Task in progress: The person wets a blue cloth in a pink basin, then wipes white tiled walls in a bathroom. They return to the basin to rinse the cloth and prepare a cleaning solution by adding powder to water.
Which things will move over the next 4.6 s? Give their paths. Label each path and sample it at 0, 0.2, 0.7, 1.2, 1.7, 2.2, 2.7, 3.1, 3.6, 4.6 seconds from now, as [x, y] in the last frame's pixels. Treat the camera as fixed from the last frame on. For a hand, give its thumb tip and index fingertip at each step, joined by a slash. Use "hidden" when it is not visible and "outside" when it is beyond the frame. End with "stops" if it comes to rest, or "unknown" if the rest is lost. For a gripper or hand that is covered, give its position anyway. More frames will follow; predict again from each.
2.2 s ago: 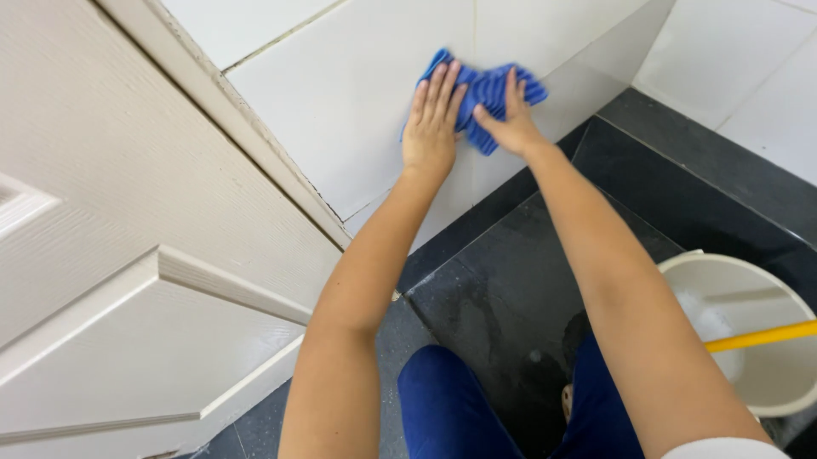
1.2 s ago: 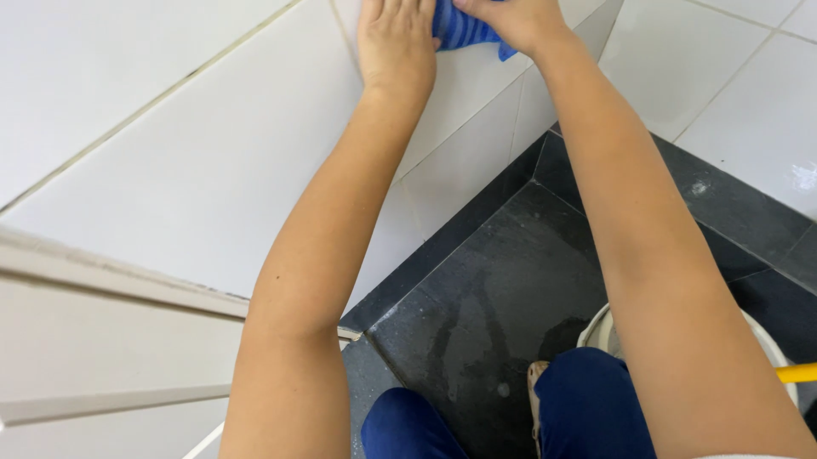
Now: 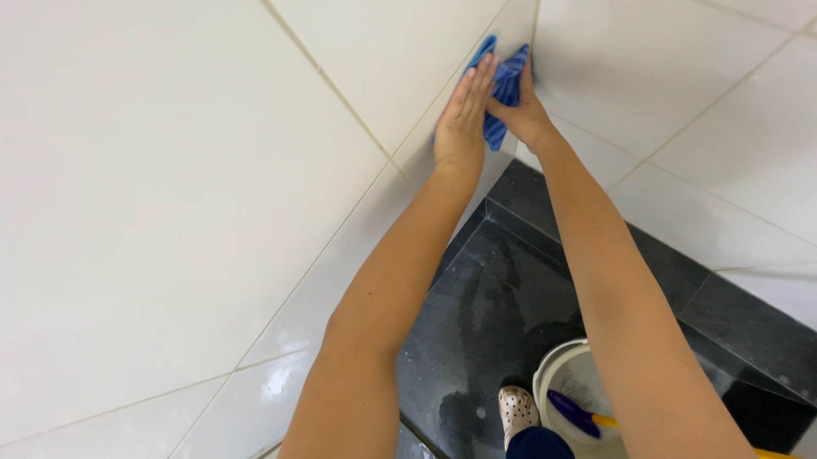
blue striped cloth: [502, 89] [489, 130] [408, 247] [315, 362] [282, 393] [368, 363] hidden hidden hidden hidden
left hand: [473, 127]/[492, 75] [468, 159]/[484, 114] [387, 279]/[402, 244] [298, 407]/[308, 370] [265, 436]/[262, 398] [371, 448]/[371, 369] unknown
right hand: [478, 104]/[526, 51] [472, 142]/[511, 111] [395, 258]/[427, 234] [308, 375]/[333, 348] [288, 386]/[285, 366] [380, 350]/[365, 279] unknown

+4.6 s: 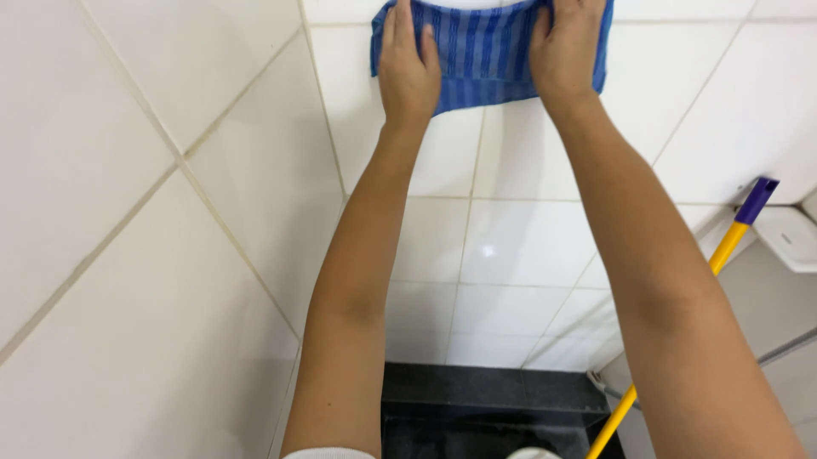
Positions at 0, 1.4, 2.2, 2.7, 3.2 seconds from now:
blue striped cloth: [485, 54] [427, 74] [439, 176] hidden hidden
left hand: [430, 28]/[409, 0] [421, 87]/[358, 41] [441, 195]/[386, 162] unknown
right hand: [542, 7]/outside [432, 67]/[434, 36] [448, 192]/[445, 167] unknown

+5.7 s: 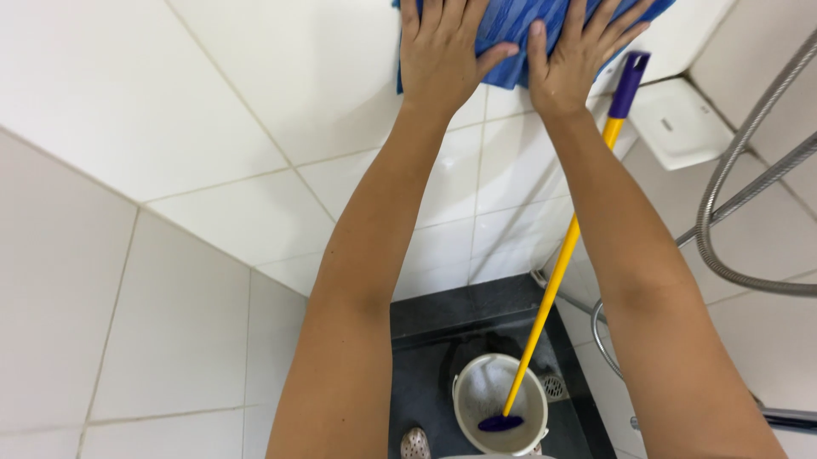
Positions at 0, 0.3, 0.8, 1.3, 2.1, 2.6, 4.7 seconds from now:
blue striped cloth: [517, 28] [468, 118] [391, 153] [297, 152] [294, 223] [292, 252] [431, 238]
left hand: [520, 45]/outside [461, 145]/[438, 94] [382, 183]/[335, 156] [289, 169]/[228, 154] unknown
right hand: [537, 29]/outside [473, 133]/[497, 96] [410, 158]/[399, 128] [297, 167]/[292, 121] unknown

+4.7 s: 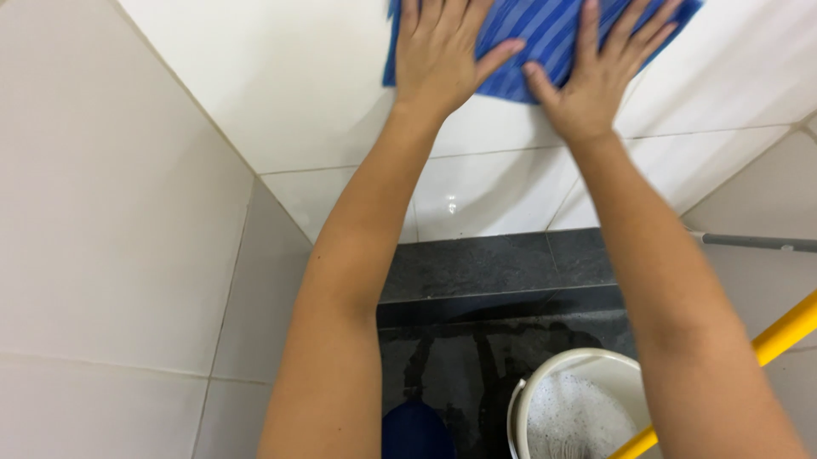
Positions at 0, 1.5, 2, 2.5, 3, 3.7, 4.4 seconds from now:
blue striped cloth: [536, 36] hidden [561, 137] [354, 109] [390, 210] [558, 204] [654, 192]

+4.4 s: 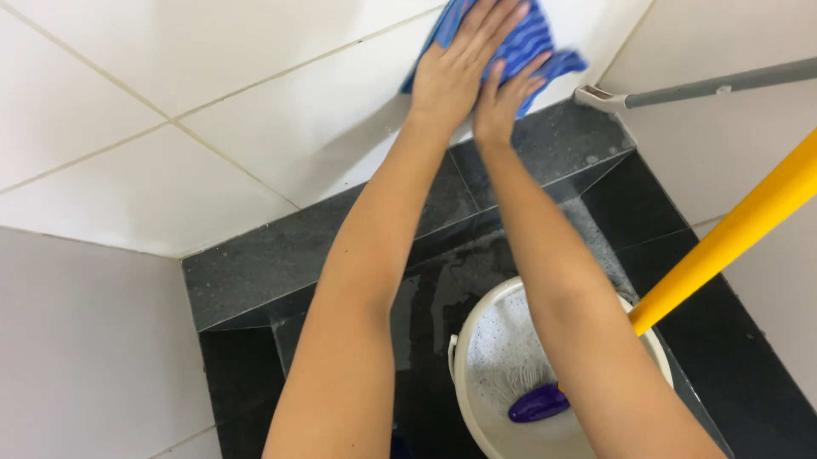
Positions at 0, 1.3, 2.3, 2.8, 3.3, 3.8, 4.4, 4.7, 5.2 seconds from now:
blue striped cloth: [517, 45] [310, 168] [237, 250] [424, 177] [507, 145] [426, 209] hidden hidden hidden
left hand: [489, 54]/[512, 4] [262, 202]/[267, 162] [232, 262]/[210, 248] [429, 201]/[414, 179] [513, 192]/[503, 156] [446, 252]/[419, 212] unknown
right hand: [498, 64]/[548, 54] [351, 171]/[342, 126] [249, 263]/[246, 247] [437, 170]/[437, 158] [516, 149]/[533, 127] [434, 212]/[436, 176] unknown

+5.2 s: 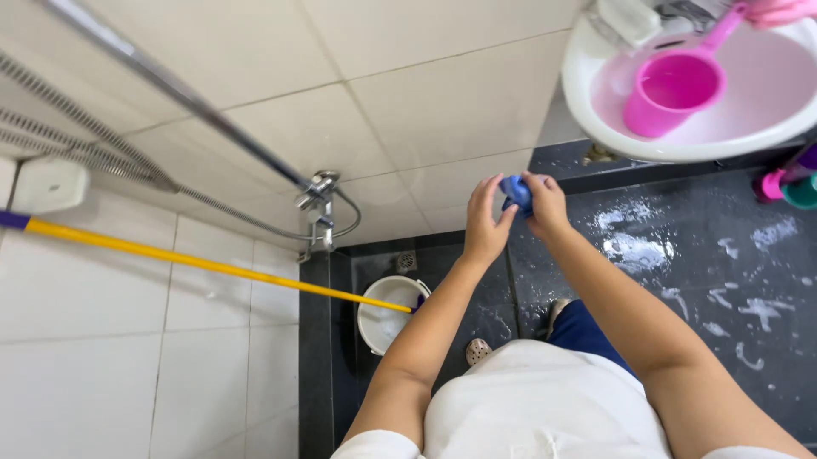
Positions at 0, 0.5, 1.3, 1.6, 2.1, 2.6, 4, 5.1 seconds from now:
blue striped cloth: [516, 193] [701, 126] outside [806, 51] [784, 60] [749, 81] [782, 48] [755, 13]
left hand: [515, 208]/[493, 175] [706, 148]/[701, 109] [813, 63]/outside [795, 66]/[799, 20] [730, 64]/[729, 57] [656, 78]/[665, 80] [770, 28]/[763, 31] outside
right hand: [527, 172]/[528, 177] [716, 103]/[697, 97] [816, 47]/outside [793, 29]/[800, 31] [777, 26]/[771, 49] [747, 72]/[745, 62] [810, 34]/[809, 24] [779, 5]/outside

